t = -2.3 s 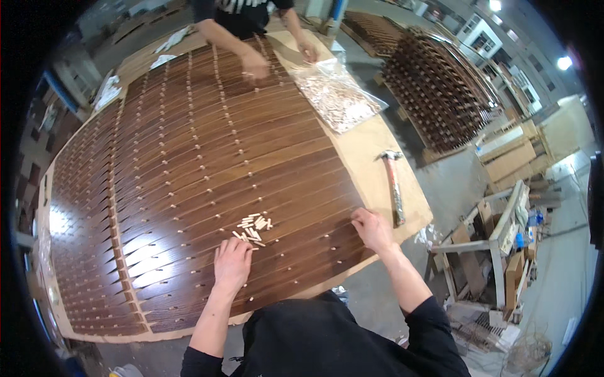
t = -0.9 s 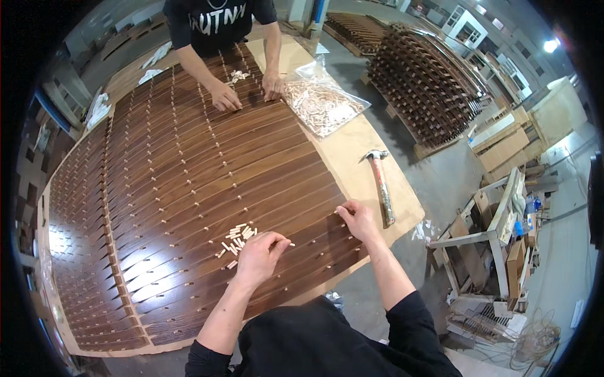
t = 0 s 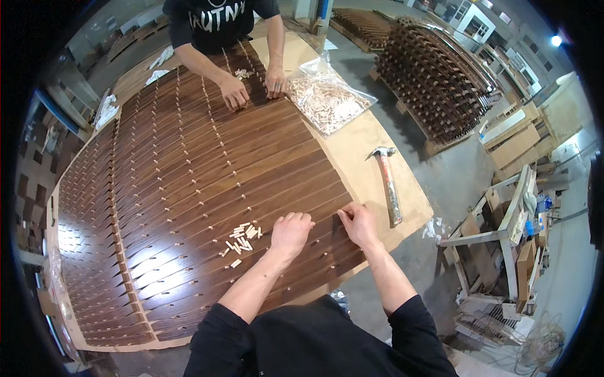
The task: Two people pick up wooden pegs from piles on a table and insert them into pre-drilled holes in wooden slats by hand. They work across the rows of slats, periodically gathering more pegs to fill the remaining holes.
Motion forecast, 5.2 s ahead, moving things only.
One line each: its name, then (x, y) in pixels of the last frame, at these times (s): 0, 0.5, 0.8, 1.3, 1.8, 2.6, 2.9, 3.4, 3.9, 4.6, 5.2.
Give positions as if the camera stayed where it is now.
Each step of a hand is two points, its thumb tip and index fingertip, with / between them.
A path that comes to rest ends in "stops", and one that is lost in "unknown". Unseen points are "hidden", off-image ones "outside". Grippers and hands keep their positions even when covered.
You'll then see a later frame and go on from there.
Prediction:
small wooden peg: hidden hidden hidden (235, 232) (299, 214) (292, 217) stops
small wooden peg: hidden hidden hidden hidden hidden (227, 252) (246, 265) (313, 213) (331, 201) (308, 220) (308, 220)
small wooden peg: hidden hidden hidden hidden hidden hidden hidden hidden hidden (263, 256) (296, 256)
left hand: (313, 227)/(305, 226) (312, 232)/(308, 229) (237, 239)/(232, 231) (240, 242)/(234, 238) (241, 241)/(236, 241) (244, 249)/(242, 249) (271, 264)/(267, 259) (228, 250)/(223, 244) (233, 250)/(230, 251) (266, 260)/(261, 258) (231, 251)/(226, 246)
right hand: (339, 213)/(343, 214) (337, 215)/(340, 212) (274, 225)/(272, 217) (250, 229)/(249, 225) (309, 213)/(313, 211) (305, 216)/(309, 213) (276, 258)/(276, 253) (327, 209)/(328, 207) (341, 198)/(343, 199) (302, 227)/(304, 217) (300, 257)/(299, 253)

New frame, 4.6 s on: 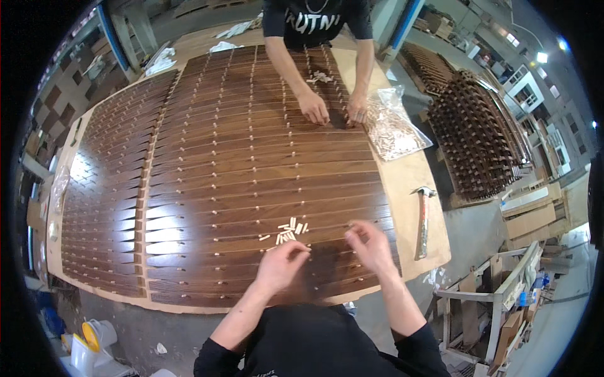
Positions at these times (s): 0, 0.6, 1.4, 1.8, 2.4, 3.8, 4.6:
small wooden peg: (308, 249) (333, 259) (376, 206) (372, 206) (372, 206) hidden hidden
small wooden peg: hidden hidden (293, 220) (335, 215) (345, 206) hidden hidden
left hand: (308, 254)/(302, 250) (269, 235)/(265, 229) (289, 223)/(288, 218) (334, 214)/(333, 212) (340, 214)/(338, 213) (276, 256)/(273, 249) (277, 225)/(279, 226)
right hand: (349, 234)/(352, 226) (336, 261)/(335, 257) (378, 208)/(376, 201) (382, 207)/(384, 200) (393, 216)/(394, 213) (291, 241)/(293, 239) (293, 237)/(293, 232)

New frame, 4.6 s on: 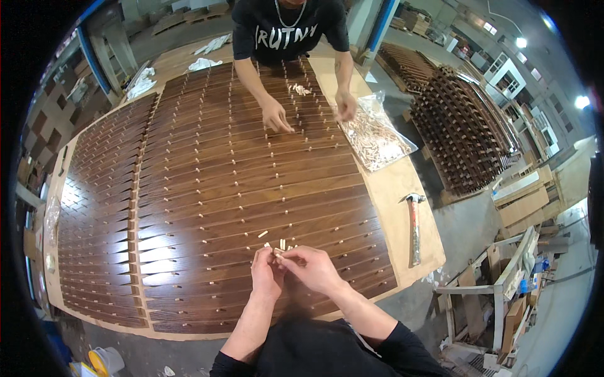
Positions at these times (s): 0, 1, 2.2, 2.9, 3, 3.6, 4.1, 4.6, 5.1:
bunch of wooden pegs: (268, 247) (285, 252) (288, 243) (282, 254) (286, 256) hidden hidden hidden hidden
small wooden peg: (278, 253) (330, 216) hidden hidden hidden hidden hidden hidden hidden
small wooden peg: hidden hidden (330, 230) (360, 209) (360, 211) (355, 204) hidden hidden hidden
small wooden peg: hidden hidden hidden hidden hidden (310, 252) (305, 252) (312, 239) (327, 201)
left hand: (267, 249)/(269, 249) (286, 255)/(286, 256) (292, 246)/(295, 252) (292, 254)/(294, 259) (296, 255)/(297, 259) (307, 258)/(309, 260) (311, 257)/(311, 262) (306, 260)/(304, 254) (303, 265)/(304, 261)
right hand: (284, 262)/(284, 256) (330, 217)/(335, 218) (333, 227)/(333, 233) (364, 209)/(362, 206) (365, 211)/(363, 210) (360, 207)/(358, 205) (310, 254)/(308, 250) (316, 238)/(317, 234) (331, 202)/(330, 200)

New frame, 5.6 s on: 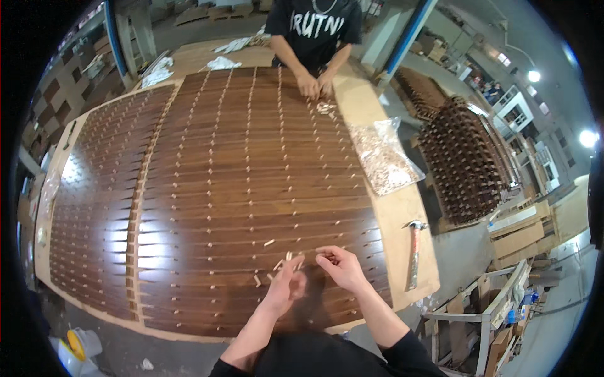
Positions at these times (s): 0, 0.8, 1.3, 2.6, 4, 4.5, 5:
small wooden peg: hidden hidden hidden hidden (284, 279) (337, 235) (362, 220)
small wooden peg: hidden hidden hidden (272, 283) (260, 277) (250, 274) (255, 273)
left hand: (289, 265)/(300, 261) (296, 283)/(313, 257) (312, 283)/(315, 259) (316, 296)/(313, 265) (262, 286)/(253, 282) (254, 279)/(248, 281) (255, 276)/(251, 279)
right hand: (318, 262)/(318, 251) (310, 296)/(313, 293) (317, 298)/(320, 294) (317, 299)/(320, 296) (287, 277)/(287, 275) (338, 236)/(339, 231) (361, 220)/(367, 222)

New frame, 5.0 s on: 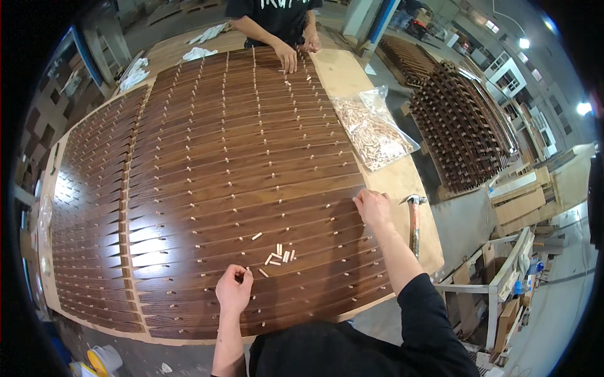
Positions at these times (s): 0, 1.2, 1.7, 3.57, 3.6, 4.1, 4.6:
small wooden peg: (355, 199) (330, 192) (321, 194) hidden hidden hidden hidden
small wooden peg: (247, 269) (237, 262) (237, 262) (267, 262) (268, 261) (284, 256) (333, 201)
left hand: (248, 273)/(244, 275) (233, 265)/(233, 264) (234, 265)/(234, 264) (279, 273)/(281, 267) (278, 271)/(280, 266) (279, 262)/(283, 255) (267, 268)/(263, 260)
right hand: (355, 199)/(361, 200) (332, 192)/(334, 188) (322, 195)/(328, 195) (339, 203)/(342, 197) (334, 210)/(336, 203) (302, 273)/(298, 266) (338, 204)/(340, 199)

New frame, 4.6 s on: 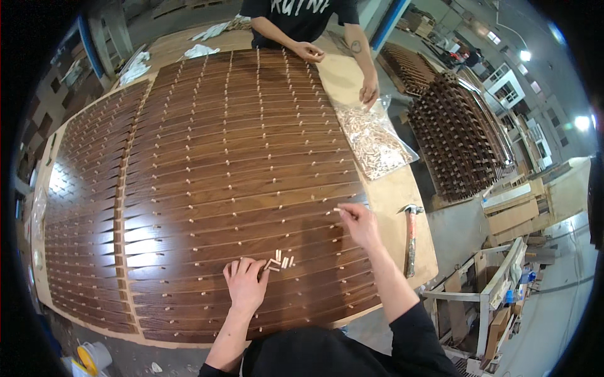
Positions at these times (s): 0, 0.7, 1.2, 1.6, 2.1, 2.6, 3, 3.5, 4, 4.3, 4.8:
small wooden peg: (337, 209) (322, 189) (319, 188) hidden hidden hidden hidden hidden hidden hidden hidden
small wooden peg: (267, 265) (269, 265) (266, 263) (280, 262) (350, 199) (348, 175) (340, 175) hidden hidden hidden hidden
few loose wooden pegs: hidden hidden hidden hidden (286, 262) (286, 262) (286, 262) (286, 262) (285, 261) (280, 254) (275, 254)
left hand: (267, 272)/(263, 265) (265, 269)/(263, 268) (262, 268)/(260, 266) (283, 272)/(280, 268) (270, 279)/(267, 271) (264, 282)/(262, 273) (259, 281)/(256, 278) (254, 270)/(257, 267) (275, 277)/(271, 271) (265, 281)/(259, 277) (257, 279)/(249, 278)
right hand: (341, 212)/(342, 207) (323, 190)/(328, 189) (319, 191)/(325, 187) (284, 266)/(283, 259) (353, 199)/(355, 195) (351, 182)/(351, 178) (344, 182)/(344, 177) (299, 266)/(296, 257) (295, 265)/(294, 260) (284, 269)/(284, 264) (277, 268)/(276, 262)

